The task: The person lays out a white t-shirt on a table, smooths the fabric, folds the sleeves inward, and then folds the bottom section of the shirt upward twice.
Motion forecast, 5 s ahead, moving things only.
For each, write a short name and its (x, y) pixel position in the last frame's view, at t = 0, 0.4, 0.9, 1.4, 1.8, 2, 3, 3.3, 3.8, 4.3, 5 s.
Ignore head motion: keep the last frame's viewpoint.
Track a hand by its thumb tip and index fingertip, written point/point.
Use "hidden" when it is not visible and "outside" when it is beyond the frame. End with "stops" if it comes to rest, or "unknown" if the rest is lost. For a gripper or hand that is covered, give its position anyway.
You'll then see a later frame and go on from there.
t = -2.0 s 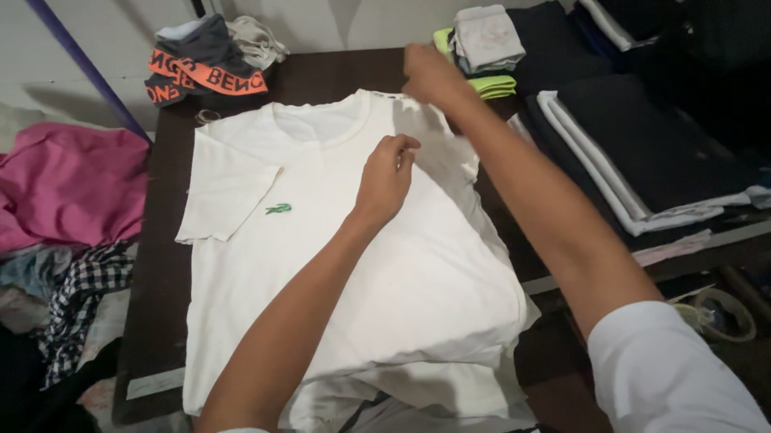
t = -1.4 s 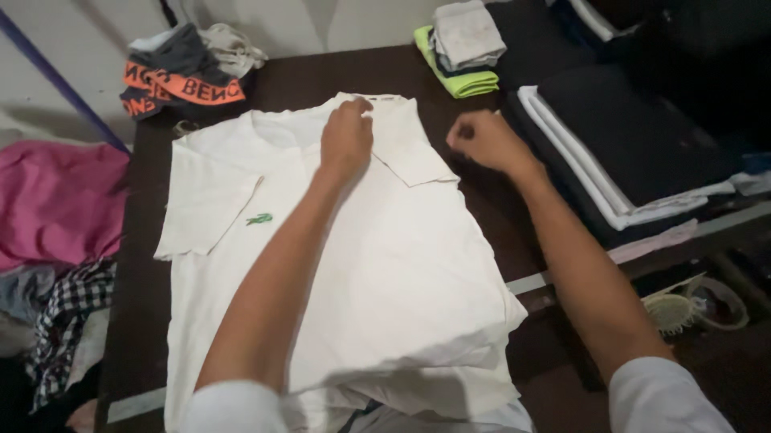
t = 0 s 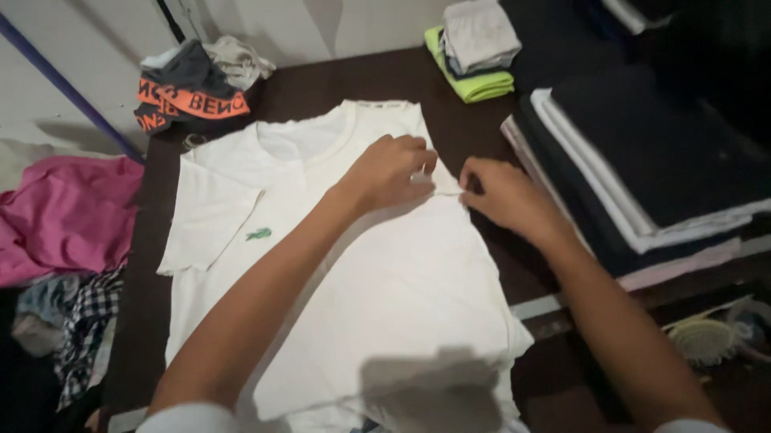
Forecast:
left hand: (422, 184)/(421, 174) (417, 194)/(416, 189) (409, 166)/(412, 163) (419, 132)/(436, 123) (422, 120)/(430, 96) (437, 140)/(429, 119) (370, 152)/(373, 154) (406, 155)/(410, 154) (404, 168)/(406, 164) (415, 137)/(426, 131) (412, 101)/(417, 101)
right hand: (463, 200)/(468, 187) (464, 197)/(470, 188) (462, 189)/(468, 182) (465, 194)/(477, 190) (465, 188)/(475, 188) (467, 180)/(476, 180) (458, 189)/(462, 181) (456, 195)/(459, 188) (460, 185)/(458, 187) (455, 197)/(459, 191) (458, 191)/(461, 187)

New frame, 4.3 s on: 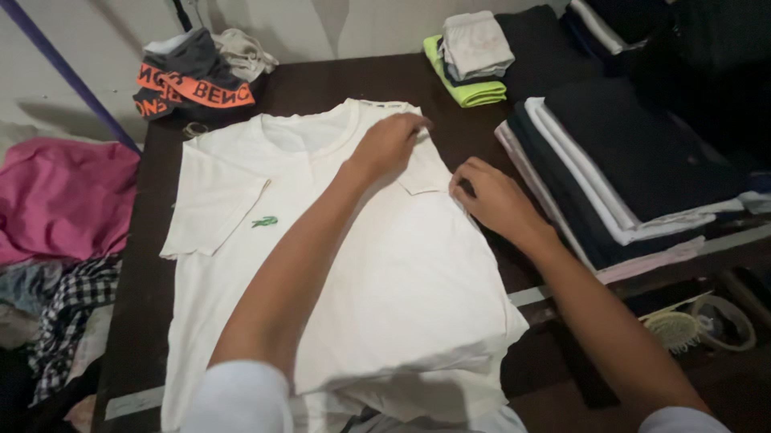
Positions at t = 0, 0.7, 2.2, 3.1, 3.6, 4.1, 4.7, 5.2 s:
white t-shirt with green logo: (343, 259) (336, 252) (335, 260) (334, 256) (331, 262) (327, 261) (333, 266) (334, 258)
left hand: (415, 135)/(425, 129) (409, 101)/(414, 102) (387, 110)/(383, 106) (439, 79)/(445, 78) (416, 87)/(418, 87) (378, 129)/(382, 131) (364, 135)/(372, 126) (412, 136)/(413, 116)
right hand: (453, 192)/(456, 186) (456, 187)/(459, 183) (420, 185)/(423, 183) (480, 134)/(481, 139) (454, 138)/(455, 141) (414, 175)/(416, 172) (464, 180)/(466, 172) (455, 194)/(460, 187)

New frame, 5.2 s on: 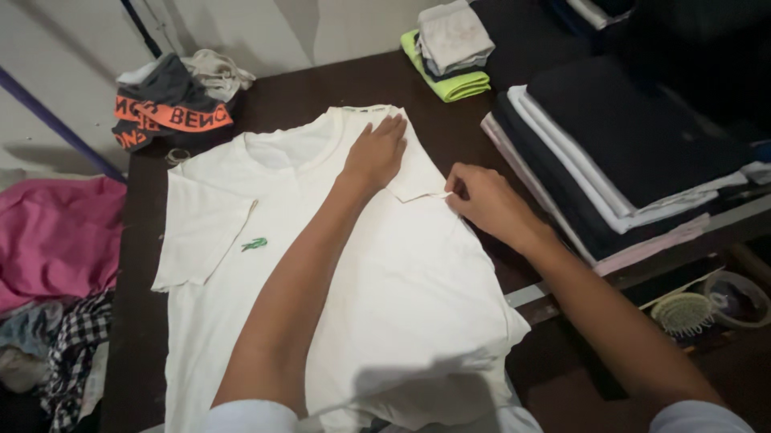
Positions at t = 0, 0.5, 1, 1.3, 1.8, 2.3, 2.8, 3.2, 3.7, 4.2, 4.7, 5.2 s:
white t-shirt with green logo: (335, 271) (342, 272) (349, 280) (350, 278) (346, 275) (345, 260) (343, 268) (344, 262) (320, 294) (320, 294) (321, 297) (308, 313)
left hand: (403, 141)/(403, 120) (407, 146)/(411, 134) (443, 220)/(436, 218) (322, 142)/(323, 137) (235, 217)/(207, 190) (236, 198)/(210, 169) (235, 206)/(211, 177) (232, 205)/(209, 178) outside outside outside outside
right hand: (450, 198)/(454, 189) (441, 160)/(437, 147) (427, 164)/(425, 134) (400, 173)/(412, 130) (379, 172)/(396, 136) (380, 159)/(400, 126) (376, 165)/(395, 129) (375, 162)/(391, 127) (509, 352)/(487, 333) outside/(472, 415) outside/(455, 411) outside/(486, 428)

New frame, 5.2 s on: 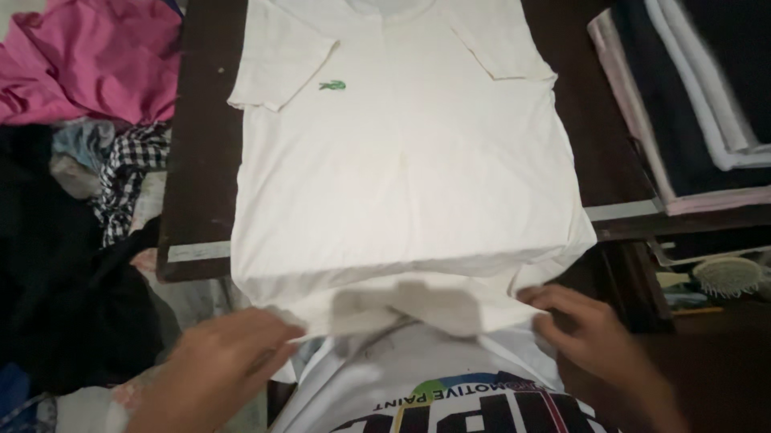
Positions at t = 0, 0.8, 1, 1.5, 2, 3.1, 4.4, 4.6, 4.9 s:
left hand: (289, 347)/(291, 335) (134, 381)/(142, 354) (116, 385)/(125, 363) (153, 104)/(152, 96) (185, 182)/(182, 176) (232, 111)/(209, 108) (228, 82)/(229, 79) (241, 92)/(233, 85) (239, 88)/(230, 81)
right hand: (534, 320)/(524, 308) (662, 349)/(646, 326) (693, 319)/(677, 305) (617, 79)/(622, 75) (584, 140)/(581, 141) (351, 98)/(358, 94) (293, 86)/(290, 78) (291, 93)/(285, 85) (287, 70)/(288, 48)

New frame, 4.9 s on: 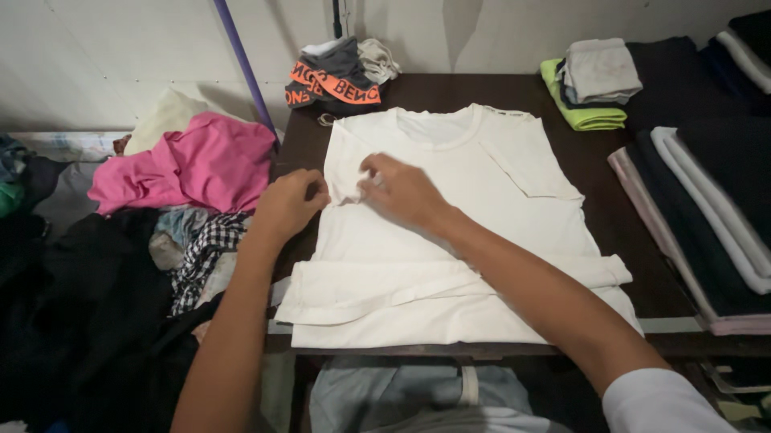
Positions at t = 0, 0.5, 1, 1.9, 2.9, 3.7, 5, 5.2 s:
left hand: (326, 198)/(320, 192) (328, 201)/(319, 195) (327, 202)/(320, 196) (328, 205)/(329, 184) (327, 205)/(329, 187) (322, 203)/(325, 186) (383, 223)/(376, 183) (385, 226)/(376, 184)
right hand: (365, 188)/(367, 173) (394, 164)/(400, 164) (401, 144)/(404, 137) (395, 171)/(398, 167) (397, 167)/(399, 163) (358, 211)/(363, 207) (391, 155)/(396, 153) (393, 153)/(396, 150)

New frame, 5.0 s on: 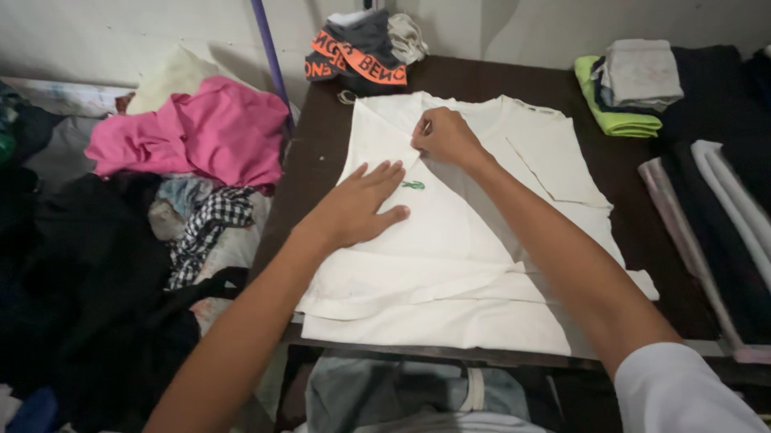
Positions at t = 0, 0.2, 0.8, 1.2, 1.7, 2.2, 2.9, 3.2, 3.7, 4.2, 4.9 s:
left hand: (405, 212)/(400, 170) (407, 215)/(400, 171) (354, 153)/(365, 144) (394, 140)/(398, 145) (411, 152)/(411, 136) (414, 155)/(421, 128) (281, 113)/(285, 105) (310, 113)/(310, 109) (417, 135)/(422, 124) (495, 259)/(495, 227) (344, 309)/(341, 281)
right hand: (415, 141)/(421, 141) (418, 140)/(420, 137) (449, 121)/(454, 120) (481, 134)/(484, 135) (543, 164)/(543, 163) (593, 159)/(591, 154) (593, 163)/(593, 155) (607, 165)/(605, 159) (636, 168)/(635, 164) (623, 212)/(627, 204) (602, 254)/(600, 246)

